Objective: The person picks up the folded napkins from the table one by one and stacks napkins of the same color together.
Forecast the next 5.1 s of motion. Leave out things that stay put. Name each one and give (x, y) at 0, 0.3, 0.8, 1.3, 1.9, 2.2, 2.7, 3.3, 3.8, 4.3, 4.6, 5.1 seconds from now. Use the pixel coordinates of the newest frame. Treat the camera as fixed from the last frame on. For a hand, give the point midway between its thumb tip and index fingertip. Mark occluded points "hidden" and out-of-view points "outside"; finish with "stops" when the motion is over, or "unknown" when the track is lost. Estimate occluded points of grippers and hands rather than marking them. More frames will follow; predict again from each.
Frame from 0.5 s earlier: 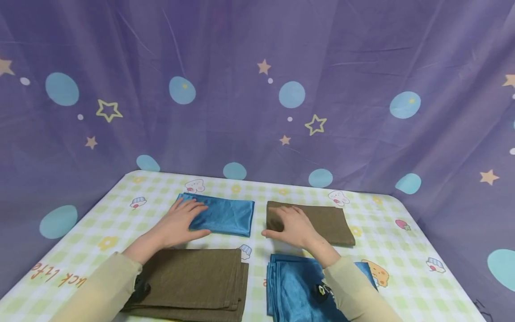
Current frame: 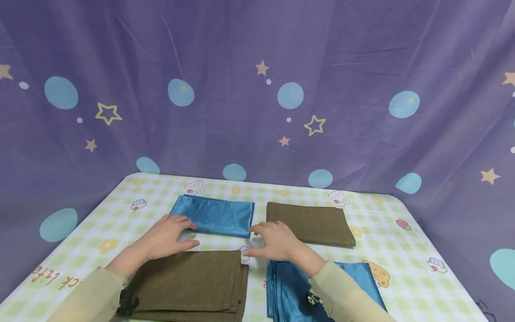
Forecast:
folded brown napkin: (188, 284) (188, 284) (188, 284) (188, 284) (188, 285) (188, 285) (188, 283) (195, 273) (209, 260) (220, 244) (229, 234) (242, 222)
left hand: (192, 236) (188, 245) (174, 257) (157, 267) (152, 268) (152, 266) (150, 260) (155, 250) (165, 240) (177, 227) (186, 218) (202, 205)
right hand: (240, 241) (231, 250) (228, 260) (227, 263) (226, 264) (226, 265) (225, 261) (232, 246) (244, 235) (253, 219) (261, 211) (275, 203)

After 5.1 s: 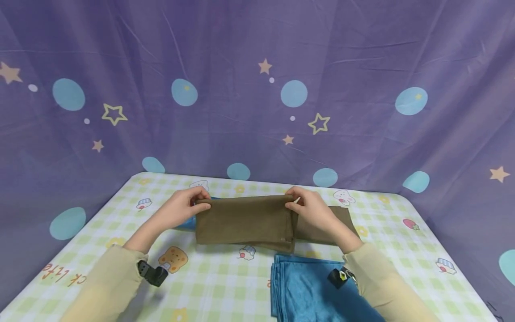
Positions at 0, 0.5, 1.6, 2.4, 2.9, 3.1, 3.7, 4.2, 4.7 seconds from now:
folded brown napkin: (245, 221) (263, 215) (301, 211) (312, 212) (312, 213) (312, 214) (310, 216) stops
left hand: (206, 204) (225, 199) (262, 194) (273, 191) (273, 192) (272, 193) (271, 201) (269, 204) (268, 209)
right hand: (279, 202) (296, 195) (330, 188) (342, 188) (340, 193) (339, 193) (334, 199) (334, 203) (341, 209)

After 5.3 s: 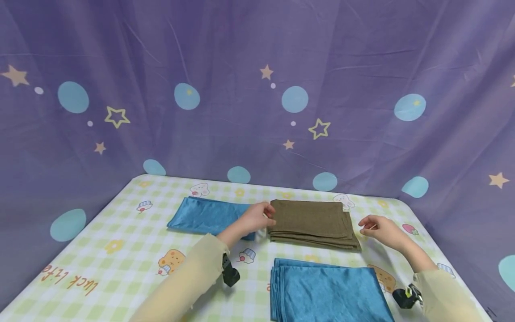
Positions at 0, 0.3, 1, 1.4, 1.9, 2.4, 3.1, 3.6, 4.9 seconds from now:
left hand: (269, 218) (270, 227) (277, 253) (278, 265) (280, 269) (281, 270) (282, 270) (283, 269) (285, 260)
right hand: (353, 228) (356, 241) (350, 261) (348, 264) (348, 267) (350, 271) (350, 274) (350, 275) (348, 265)

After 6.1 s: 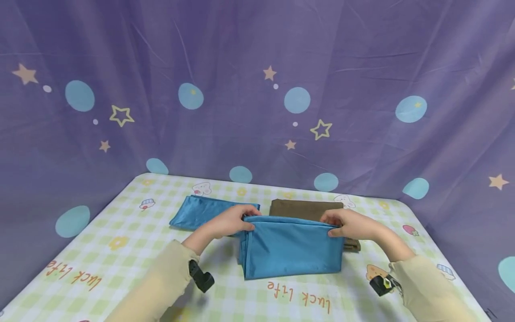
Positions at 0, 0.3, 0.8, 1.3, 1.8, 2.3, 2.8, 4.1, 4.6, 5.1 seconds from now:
folded blue satin napkin: (291, 248) (284, 242) (268, 229) (249, 216) (233, 209) (220, 207) (216, 209) (219, 211) stops
left hand: (254, 223) (244, 217) (230, 205) (209, 191) (193, 180) (183, 177) (181, 179) (192, 186) (192, 186) (190, 190)
right hand: (317, 231) (309, 225) (294, 217) (274, 204) (257, 196) (244, 194) (241, 195) (249, 202) stops

